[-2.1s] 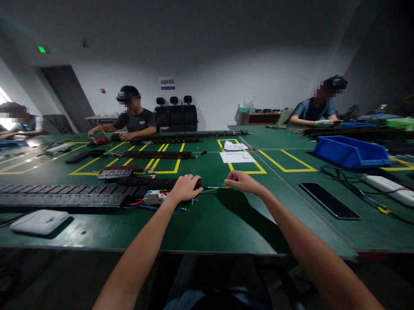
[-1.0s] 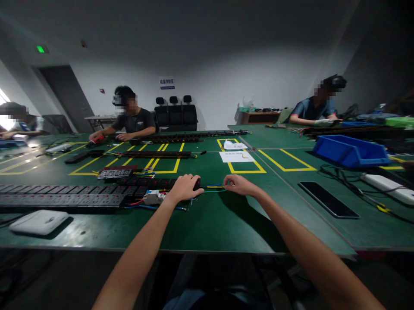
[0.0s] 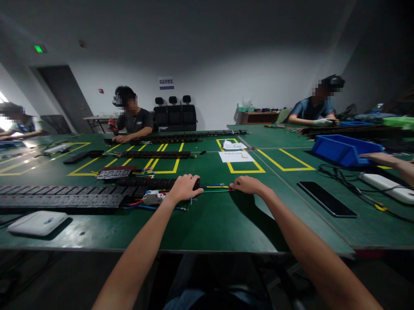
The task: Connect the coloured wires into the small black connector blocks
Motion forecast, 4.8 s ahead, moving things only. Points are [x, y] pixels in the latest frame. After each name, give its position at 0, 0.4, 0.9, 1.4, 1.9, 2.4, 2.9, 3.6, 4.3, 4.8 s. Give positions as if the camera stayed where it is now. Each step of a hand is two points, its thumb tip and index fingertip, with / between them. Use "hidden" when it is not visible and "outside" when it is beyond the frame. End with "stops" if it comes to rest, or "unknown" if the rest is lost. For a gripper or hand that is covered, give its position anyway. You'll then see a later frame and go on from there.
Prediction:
right hand: [229, 186]/[239, 191] [230, 186]/[238, 191] [230, 186]/[238, 191] [226, 186]/[226, 186] [226, 185]/[225, 186] [226, 185]/[225, 187] [226, 181]/[226, 182] [222, 188]/[223, 183] [222, 176]/[228, 184] [221, 181]/[226, 184]

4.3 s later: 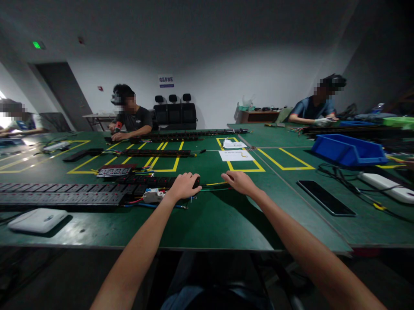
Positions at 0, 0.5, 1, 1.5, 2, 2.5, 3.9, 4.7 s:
long black socket strip with blue, yellow and green wires: [159, 182] [159, 182] [160, 182] [160, 182] [159, 182] [159, 182] [155, 180] [140, 179]
left hand: [201, 187]/[199, 177] [201, 187]/[199, 177] [201, 187]/[199, 177] [201, 187]/[199, 177] [201, 187]/[199, 177] [201, 187]/[199, 177] [198, 179]/[194, 171] [175, 180]/[176, 173]
right hand: [222, 175]/[228, 182] [221, 179]/[226, 183] [222, 184]/[226, 186] [222, 182]/[224, 182] [223, 182]/[224, 184] [223, 182]/[224, 184] [228, 174]/[230, 176] [227, 177]/[228, 180]

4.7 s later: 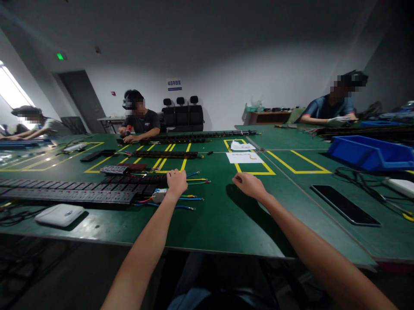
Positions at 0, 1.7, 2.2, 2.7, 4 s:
long black socket strip with blue, yellow and green wires: [149, 179] [111, 176] stops
short black socket block with red, blue and yellow-green wires: [115, 170] [119, 168] hidden hidden [221, 163]
left hand: [183, 181]/[183, 174] [130, 171]/[126, 168] unknown
right hand: [234, 179]/[236, 183] [231, 182]/[233, 184] [231, 182]/[233, 184] [230, 182]/[233, 184] [239, 169]/[239, 167]

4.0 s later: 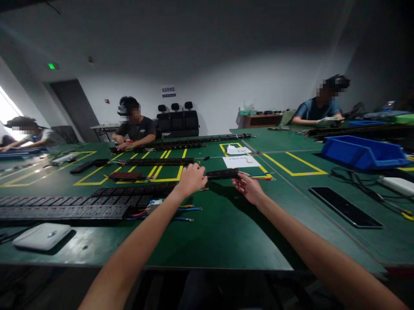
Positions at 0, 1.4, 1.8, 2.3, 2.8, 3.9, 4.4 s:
short black socket block with red, blue and yellow-green wires: [219, 175] [220, 175] [213, 179] [191, 185] stops
left hand: [207, 177]/[203, 173] [161, 176]/[159, 169] [209, 187]/[216, 172] [191, 188]/[198, 179] [205, 194]/[208, 182] stops
right hand: [238, 174]/[237, 172] [234, 176]/[233, 172] [226, 181]/[223, 175] [227, 185]/[226, 183] [230, 186]/[232, 190] stops

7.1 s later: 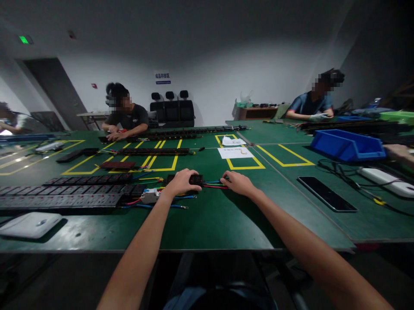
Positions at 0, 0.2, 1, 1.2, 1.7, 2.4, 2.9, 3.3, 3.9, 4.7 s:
left hand: [202, 189]/[198, 177] [201, 190]/[198, 177] [192, 187]/[197, 176] [196, 189]/[196, 175] [197, 187]/[196, 177] [201, 177]/[200, 176] [201, 178]/[199, 176] [201, 177]/[199, 176] [205, 181]/[200, 175] [205, 178]/[201, 173]

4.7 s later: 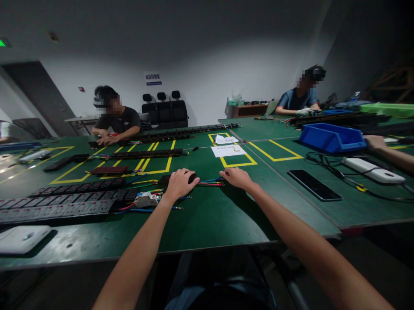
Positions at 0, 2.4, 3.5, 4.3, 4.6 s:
left hand: [200, 178]/[195, 174] [194, 185]/[194, 174] [194, 184]/[195, 173] stops
right hand: [221, 172]/[226, 179] [199, 181]/[196, 182] [213, 178]/[216, 178] [216, 178]/[216, 177] [212, 179]/[215, 176]

